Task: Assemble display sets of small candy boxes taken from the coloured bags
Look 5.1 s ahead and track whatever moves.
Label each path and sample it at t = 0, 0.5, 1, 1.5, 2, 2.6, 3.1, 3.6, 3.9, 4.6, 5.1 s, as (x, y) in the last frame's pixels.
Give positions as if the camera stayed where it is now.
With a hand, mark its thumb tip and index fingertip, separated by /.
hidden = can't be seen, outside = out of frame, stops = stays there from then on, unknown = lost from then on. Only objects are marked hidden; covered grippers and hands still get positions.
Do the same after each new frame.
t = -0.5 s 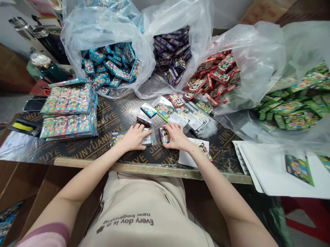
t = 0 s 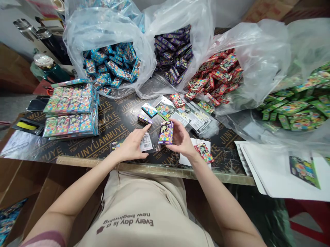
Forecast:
clear display sleeve with printed card: (135, 143) (135, 142) (135, 142) (128, 145) (126, 146) (137, 145) (133, 147) (134, 146) (135, 146) (133, 147) (134, 148)
purple candy box: (166, 132) (160, 140) hidden hidden hidden hidden hidden hidden hidden hidden hidden
red candy box: (177, 101) (177, 101) (177, 101) (173, 112) (165, 138) (159, 144) hidden hidden hidden hidden hidden
left hand: (145, 152)/(150, 124) (147, 153)/(145, 119) (147, 151)/(148, 122) (139, 152)/(147, 140) (137, 151)/(146, 134) (146, 154)/(153, 126) (147, 151)/(158, 137) (145, 150)/(153, 140) stops
right hand: (166, 146)/(170, 120) (160, 153)/(162, 128) (168, 131)/(161, 121) (178, 103)/(177, 112) (167, 148)/(160, 130) (157, 158)/(154, 132) (240, 112)/(253, 103) (261, 102)/(289, 98) (276, 100)/(283, 99) (270, 95)/(284, 100) (255, 112)/(265, 110)

